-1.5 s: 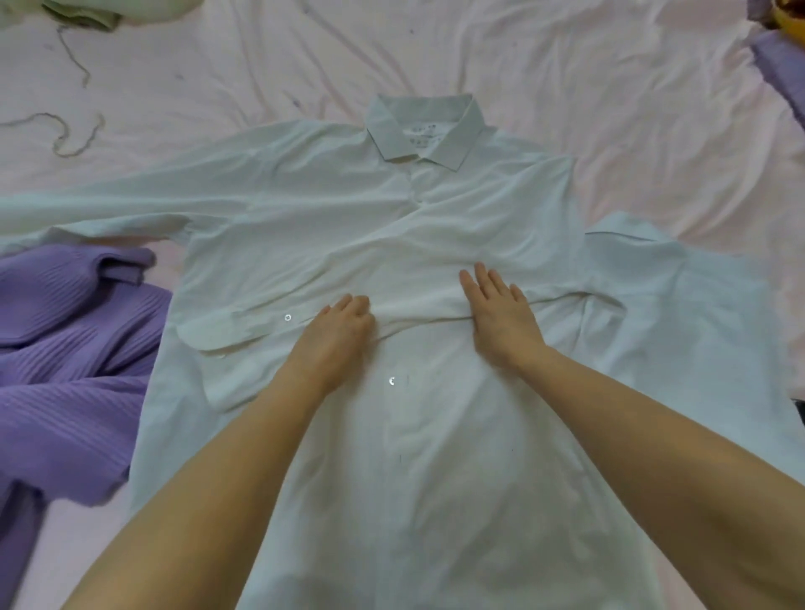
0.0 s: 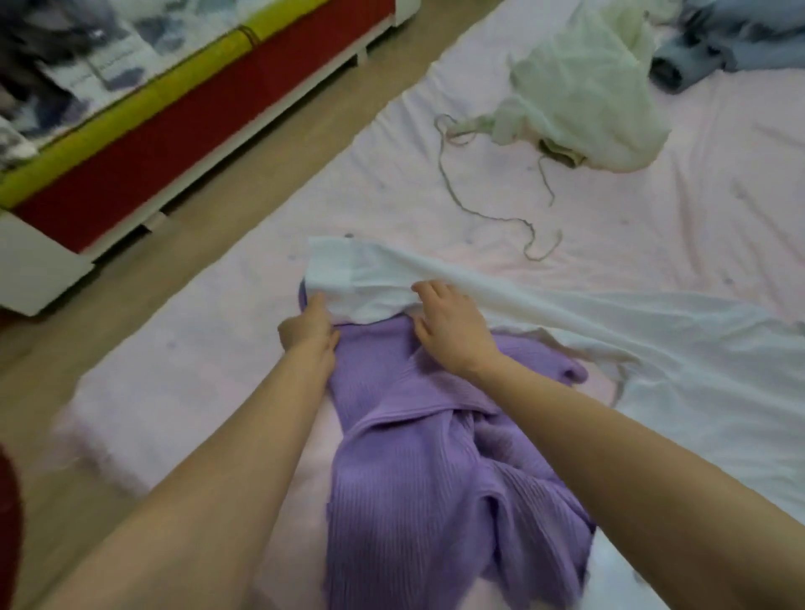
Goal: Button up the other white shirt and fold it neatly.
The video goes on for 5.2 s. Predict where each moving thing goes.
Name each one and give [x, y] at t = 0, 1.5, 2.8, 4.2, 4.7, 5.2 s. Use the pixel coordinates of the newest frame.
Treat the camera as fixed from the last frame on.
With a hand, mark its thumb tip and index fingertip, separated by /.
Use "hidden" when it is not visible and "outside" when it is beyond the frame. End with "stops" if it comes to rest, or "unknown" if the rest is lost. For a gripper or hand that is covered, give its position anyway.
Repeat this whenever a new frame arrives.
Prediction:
white button-up shirt: [692, 390] outside outside outside [770, 508] [783, 521]
left hand: [321, 300]/[323, 309] outside outside [676, 380]/[680, 366] [608, 392]/[630, 392] [675, 410]/[651, 344]
right hand: [420, 314]/[418, 289] outside outside [679, 305]/[676, 313] [683, 292]/[679, 288] [785, 396]/[772, 374]

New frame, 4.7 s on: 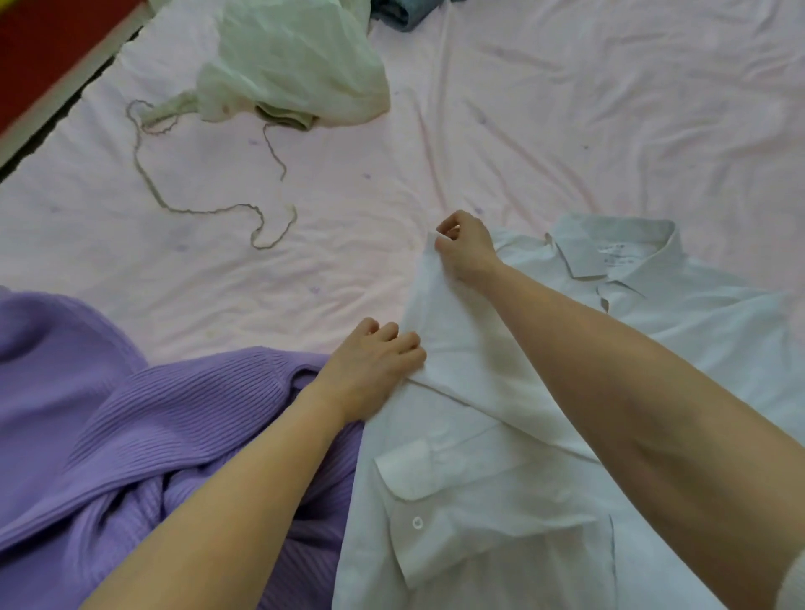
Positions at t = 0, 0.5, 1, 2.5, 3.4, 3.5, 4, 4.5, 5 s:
white button-up shirt: [553, 440] [571, 447] [588, 468] [588, 504] outside outside outside outside [682, 460]
left hand: [384, 373]/[408, 364] [457, 367]/[426, 303] [599, 431]/[599, 346] [593, 405]/[563, 348] outside outside outside outside [601, 387]/[611, 362]
right hand: [442, 237]/[438, 233] [550, 316]/[536, 298] [725, 417]/[731, 433] [732, 508]/[769, 475] outside outside outside outside outside

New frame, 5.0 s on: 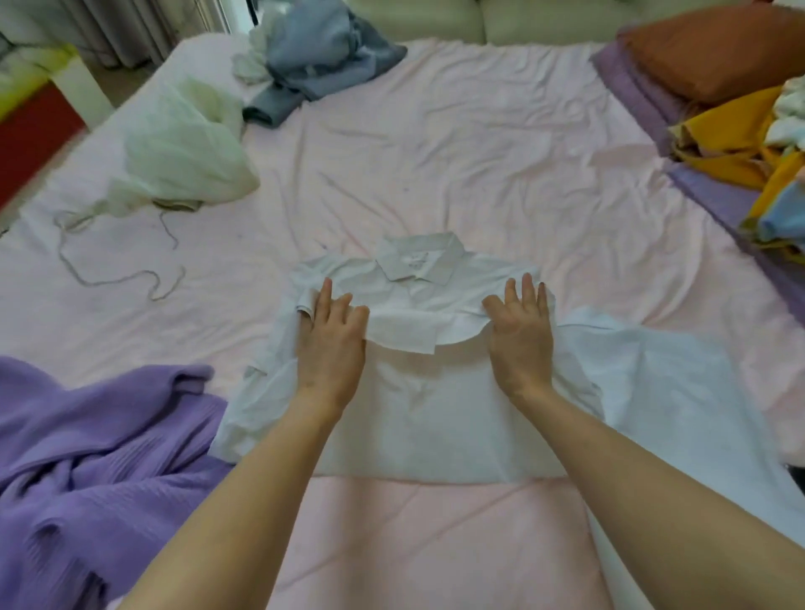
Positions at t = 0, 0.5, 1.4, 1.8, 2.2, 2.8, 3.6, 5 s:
white button-up shirt: [409, 371] [418, 335] [421, 332] [430, 342] [434, 334] [432, 328] [413, 328] [426, 323]
left hand: [346, 334]/[357, 319] [362, 246]/[363, 241] [400, 250]/[400, 221] [457, 291]/[452, 251] [463, 290]/[445, 246] [476, 290]/[444, 250] [540, 352]/[527, 320] [304, 315]/[290, 291]
right hand: [515, 332]/[491, 316] [484, 238]/[465, 236] [463, 234]/[461, 225] [484, 296]/[497, 275] [522, 261]/[525, 260] [543, 238]/[547, 237] [571, 331]/[578, 341] [344, 284]/[365, 287]

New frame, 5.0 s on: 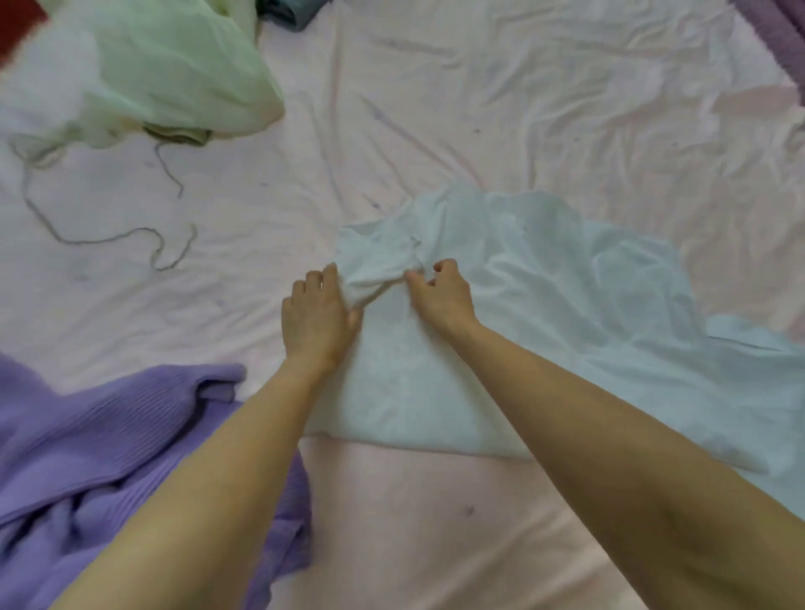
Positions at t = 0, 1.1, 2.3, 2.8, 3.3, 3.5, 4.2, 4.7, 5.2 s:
white button-up shirt: [516, 327] [479, 329] [503, 325] [616, 319] [607, 339] [607, 336] [609, 337] [561, 456] [571, 489]
left hand: [352, 308]/[332, 273] [284, 340]/[272, 350] [421, 280]/[429, 268] [710, 300]/[689, 252] [614, 305]/[607, 275] [613, 320]/[604, 279] [557, 379]/[492, 368] [472, 511]/[424, 478] [453, 578]/[468, 518]
right hand: [407, 268]/[429, 271] [327, 332]/[346, 295] [466, 211]/[450, 234] [645, 228]/[633, 241] [651, 305]/[665, 291] [688, 297]/[694, 275] [685, 374]/[706, 381] [627, 534]/[642, 518] [671, 523]/[667, 530]

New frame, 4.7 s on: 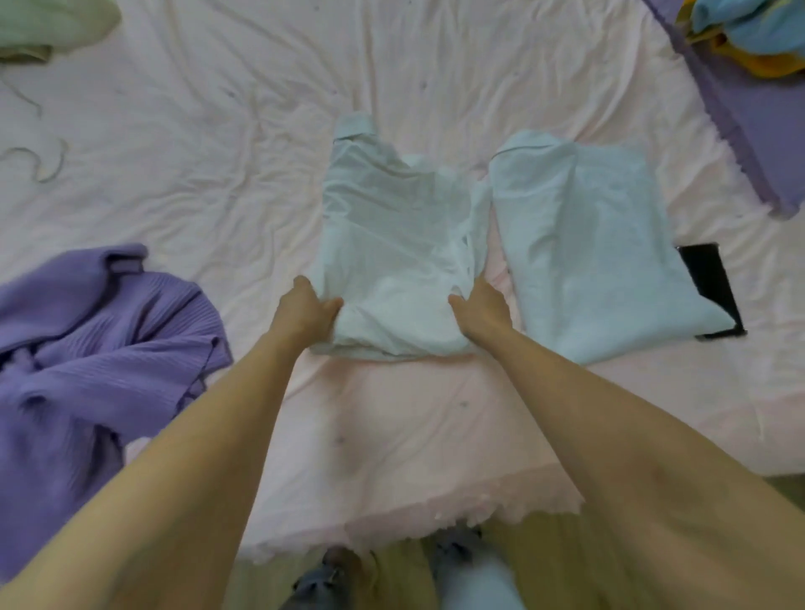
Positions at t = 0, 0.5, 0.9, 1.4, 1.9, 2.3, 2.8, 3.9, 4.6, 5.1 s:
white button-up shirt: [400, 252] [398, 264] [398, 264] [397, 269] [392, 299] [390, 319] [394, 329] [388, 307] [389, 309] [386, 340]
left hand: [338, 298]/[306, 290] [331, 342]/[338, 305] [314, 343]/[332, 302] [325, 350]/[338, 300] [312, 386]/[332, 335] [329, 347]/[319, 340] [341, 282]/[327, 284] [360, 371]/[291, 299] [337, 398]/[345, 366] [302, 409]/[331, 380]
right hand: [451, 294]/[470, 288] [464, 269]/[467, 277] [468, 263]/[470, 272] [467, 315]/[475, 300] [464, 348]/[468, 330] [411, 264]/[430, 237] [323, 183]/[338, 185] [368, 307]/[372, 281] [443, 380]/[434, 359] [497, 366]/[472, 356]

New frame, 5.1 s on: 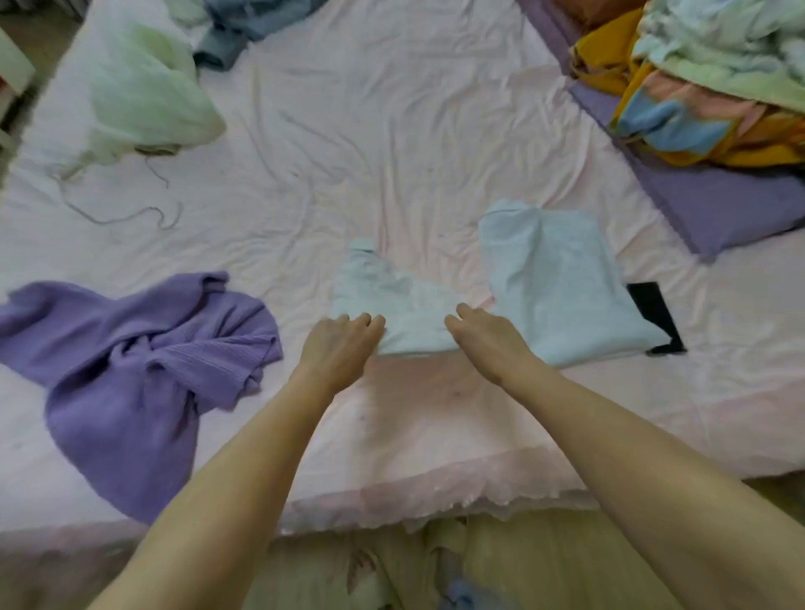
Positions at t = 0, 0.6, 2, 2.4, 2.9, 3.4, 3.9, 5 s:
white button-up shirt: [400, 312] [492, 393] [580, 251] [569, 277] [558, 283] [559, 320] [549, 323] [545, 322]
left hand: [343, 357]/[362, 340] [379, 308]/[392, 309] [551, 318]/[559, 291] [558, 365]/[559, 339] [531, 331]/[514, 333] [508, 318]/[489, 299] [514, 226]/[483, 248] [540, 301]/[529, 242]
right hand: [473, 330]/[457, 326] [600, 311]/[598, 330] [662, 295]/[648, 290] [655, 343]/[639, 323] [622, 353]/[603, 318] [573, 337]/[577, 308] [518, 289]/[530, 258] [565, 251]/[565, 246]

